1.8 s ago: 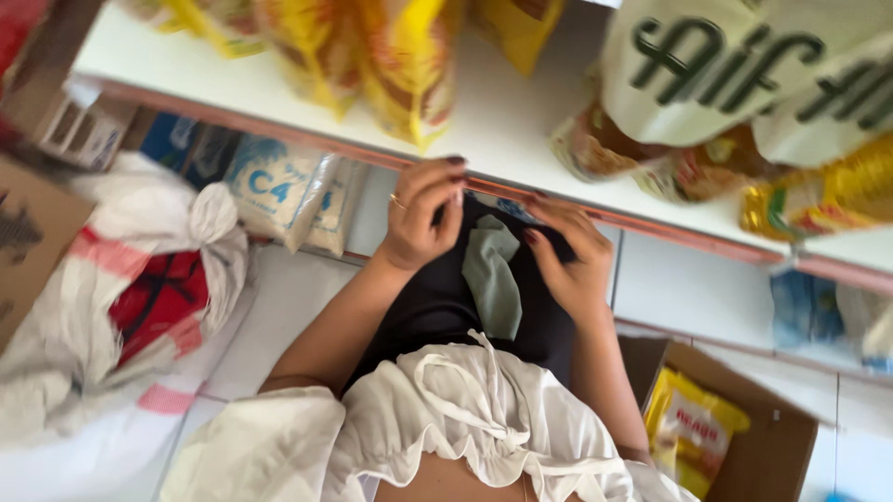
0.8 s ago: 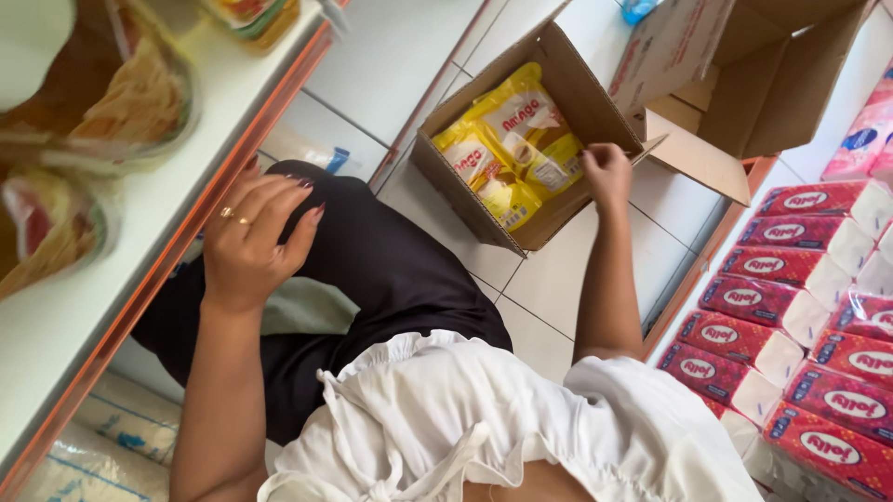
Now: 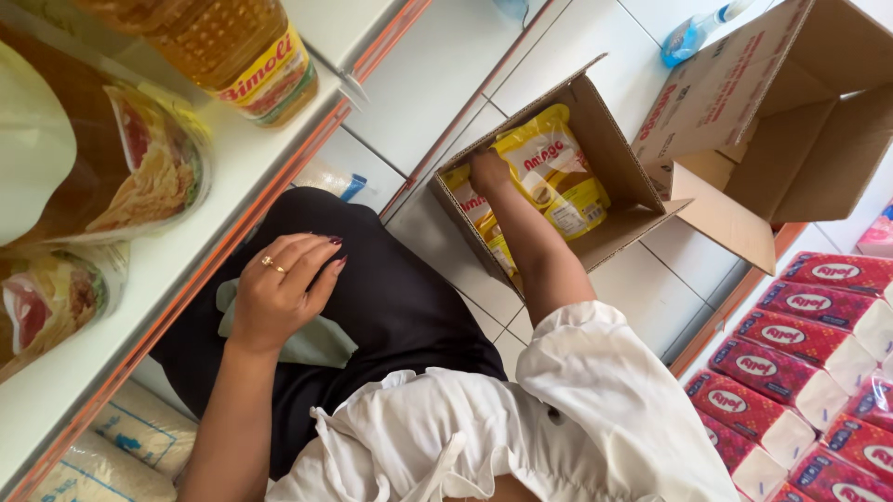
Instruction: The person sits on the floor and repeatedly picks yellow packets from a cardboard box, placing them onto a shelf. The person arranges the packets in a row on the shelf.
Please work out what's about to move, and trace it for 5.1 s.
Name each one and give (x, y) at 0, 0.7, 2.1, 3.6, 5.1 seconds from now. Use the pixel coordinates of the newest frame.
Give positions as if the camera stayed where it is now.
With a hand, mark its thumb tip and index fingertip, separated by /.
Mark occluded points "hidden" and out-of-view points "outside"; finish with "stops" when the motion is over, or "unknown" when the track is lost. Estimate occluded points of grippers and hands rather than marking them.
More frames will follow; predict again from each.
yellow Amago oil pouch: (554, 174) (559, 157) (560, 171) outside outside
left hand: (340, 254)/(333, 246) (342, 257)/(338, 248) (307, 283)/(310, 277) (97, 497)/(160, 478) outside
right hand: (474, 176)/(469, 158) (507, 158)/(499, 136) (561, 152)/(566, 157) (26, 343)/(72, 303) (80, 284)/(4, 182)

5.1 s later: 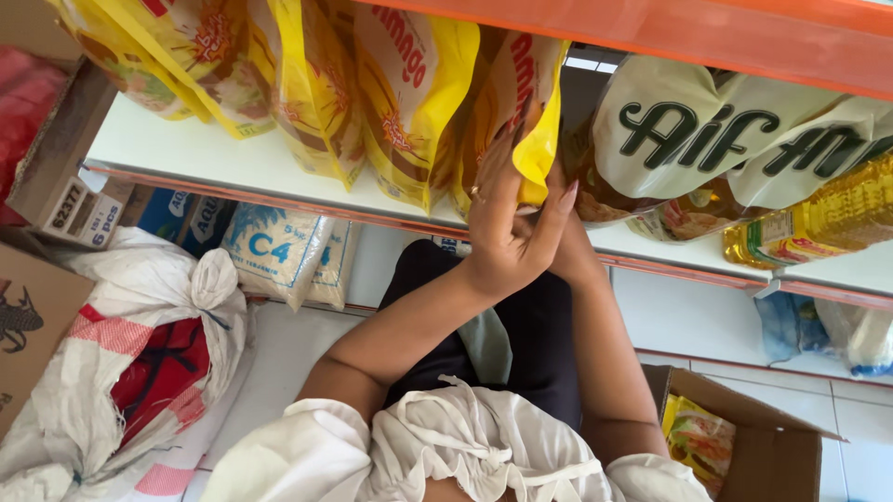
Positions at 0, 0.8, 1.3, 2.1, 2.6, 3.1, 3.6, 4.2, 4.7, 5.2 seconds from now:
yellow Amago oil pouch: (513, 119) (496, 115) (455, 121) (480, 179) stops
small yellow oil pouch: (126, 63) (126, 63) (126, 63) (92, 36) (125, 15) outside hidden hidden hidden hidden
grey-green cloth: (486, 344) (486, 344) (486, 344) (486, 344) (486, 344) (486, 344) (486, 344) (424, 333) (443, 374) (496, 342)
left hand: (564, 190)/(537, 138) (480, 232)/(464, 204) (353, 239)/(312, 217) (105, 72)/outside (146, 73)/(14, 25) (132, 79)/(47, 45) (228, 200)/(193, 186) (476, 302)/(470, 282) (559, 334)/(568, 320) (553, 325)/(559, 310)
right hand: (505, 222)/(532, 161) (461, 196)/(552, 156) (434, 221)/(520, 183) (288, 270)/(279, 277) (206, 240)/(183, 227) (226, 257)/(208, 245) (386, 345)/(405, 298) (424, 364)/(438, 319) (456, 369)/(462, 346) (531, 354)/(525, 350)

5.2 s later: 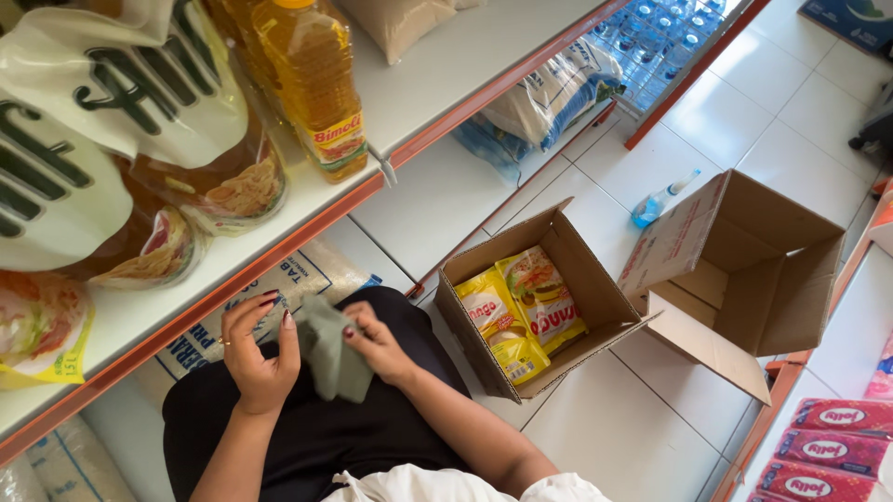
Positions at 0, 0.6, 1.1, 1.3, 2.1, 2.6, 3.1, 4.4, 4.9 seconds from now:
yellow Amago oil pouch: (39, 328) (39, 328) (39, 328) (39, 328) (39, 328) (39, 328) (39, 328) outside outside
grey-green cloth: (332, 349) (336, 345) (284, 369) (203, 431) (147, 458) (143, 447) (129, 468) (267, 428) (236, 463)
left hand: (287, 313)/(268, 303) (244, 334)/(220, 336) outside outside outside outside outside outside outside
right hand: (345, 334)/(340, 335) (344, 308)/(325, 305) (276, 331)/(266, 330) (171, 403)/(182, 400) (112, 444)/(117, 436) (109, 432)/(113, 427) (103, 454)/(126, 427) (260, 412)/(273, 391) (217, 454)/(234, 432)

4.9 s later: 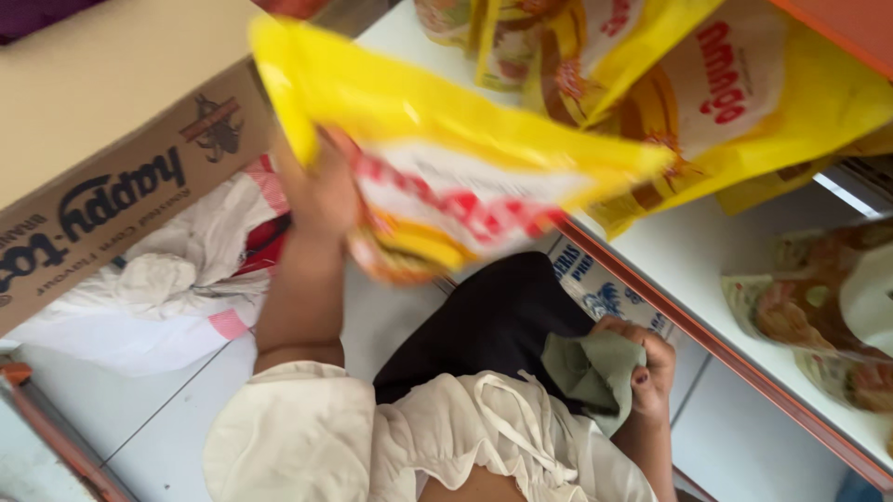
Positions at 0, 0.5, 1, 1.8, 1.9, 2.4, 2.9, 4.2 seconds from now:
yellow Amago oil pouch: (446, 174) (457, 80) outside (435, 4) (434, 11) (412, 8) outside outside
yellow Amago oil pouch: (726, 105) (726, 105) (726, 105) (726, 105) (726, 105) (726, 105) (726, 105) (712, 84)
grey-green cloth: (593, 374) (457, 172) (463, 150) (455, 139) (453, 142) (445, 139) (480, 213) (624, 234)
right hand: (636, 376)/(616, 363) (446, 157)/(452, 99) (446, 124)/(438, 36) (441, 115)/(437, 70) (440, 120)/(441, 87) (435, 130)/(437, 89) (487, 198)/(492, 169) (678, 145)/(691, 147)

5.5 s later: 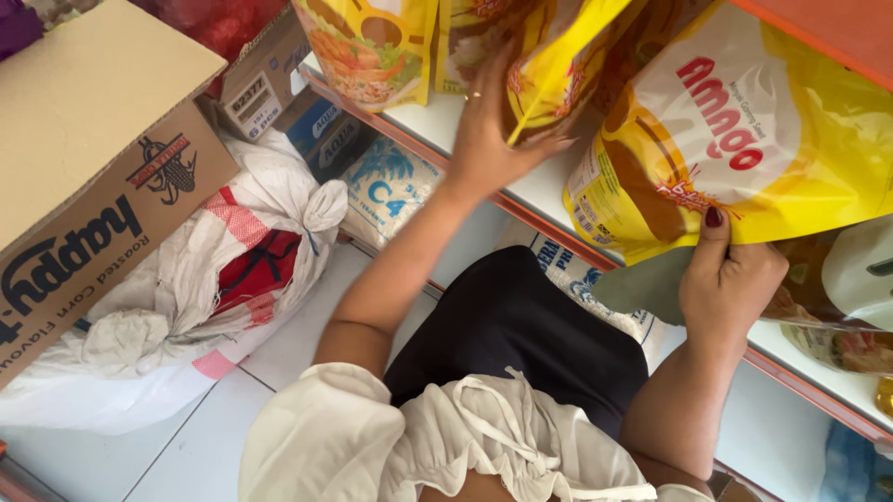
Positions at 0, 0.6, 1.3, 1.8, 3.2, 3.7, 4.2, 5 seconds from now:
yellow Amago oil pouch: (726, 139) (728, 142) (727, 142) (724, 147) (591, 136) (509, 83) (504, 72) (699, 122)
yellow Amago oil pouch: (558, 63) (565, 68) (586, 58) (590, 49) (582, 69) stops
grey-green cloth: (642, 286) (645, 293) (642, 290) (639, 294) (602, 270) (527, 217) (526, 206) (691, 235)
left hand: (565, 143)/(512, 44) (530, 91)/(514, 27) (554, 121)/(515, 22) (566, 144)/(574, 59) (562, 249)/(501, 159) (515, 189)/(438, 106) (490, 184)/(395, 81) (647, 208)/(597, 119)
right hand: (719, 210)/(713, 206) (720, 214)/(712, 215) (718, 212)/(714, 209) (715, 217)/(711, 213) (632, 188)/(622, 186) (556, 130)/(554, 125) (544, 118)/(543, 113) (770, 157)/(775, 150)

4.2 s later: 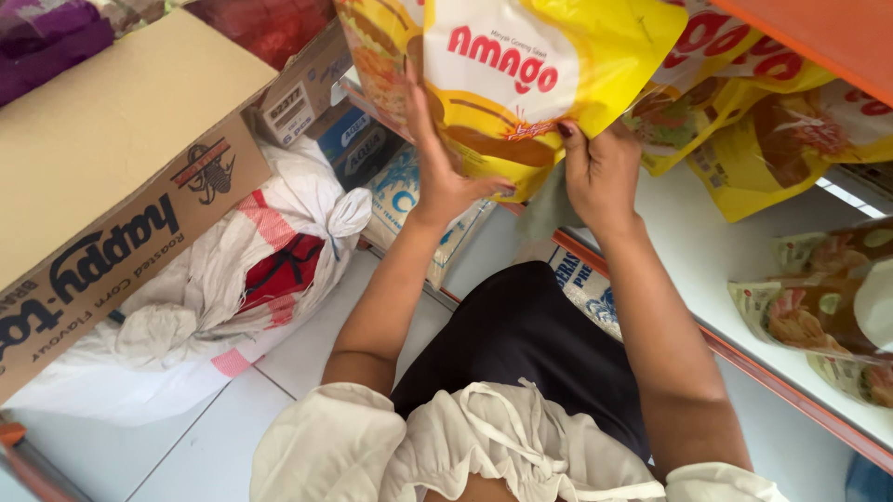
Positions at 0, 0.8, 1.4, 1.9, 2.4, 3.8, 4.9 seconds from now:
yellow Amago oil pouch: (377, 56) (377, 56) (377, 56) (377, 56) (377, 56) (377, 56) (420, 37)
yellow Amago oil pouch: (530, 77) (724, 130) (707, 145) (716, 164) (719, 129) (727, 114) (708, 101)
grey-green cloth: (547, 209) (704, 243) (637, 324) (579, 388) stops
left hand: (511, 187)/(421, 83) (668, 215)/(620, 125) (689, 203)/(625, 110) (658, 205)/(633, 117) (647, 186)/(600, 74) (606, 196)/(573, 97) (462, 78)/(340, 7)
right hand: (567, 122)/(567, 117) (796, 168)/(801, 161) (695, 306)/(700, 309) (648, 303)/(697, 292) (616, 191)/(777, 149) (770, 196)/(848, 188) (581, 183)/(698, 154)

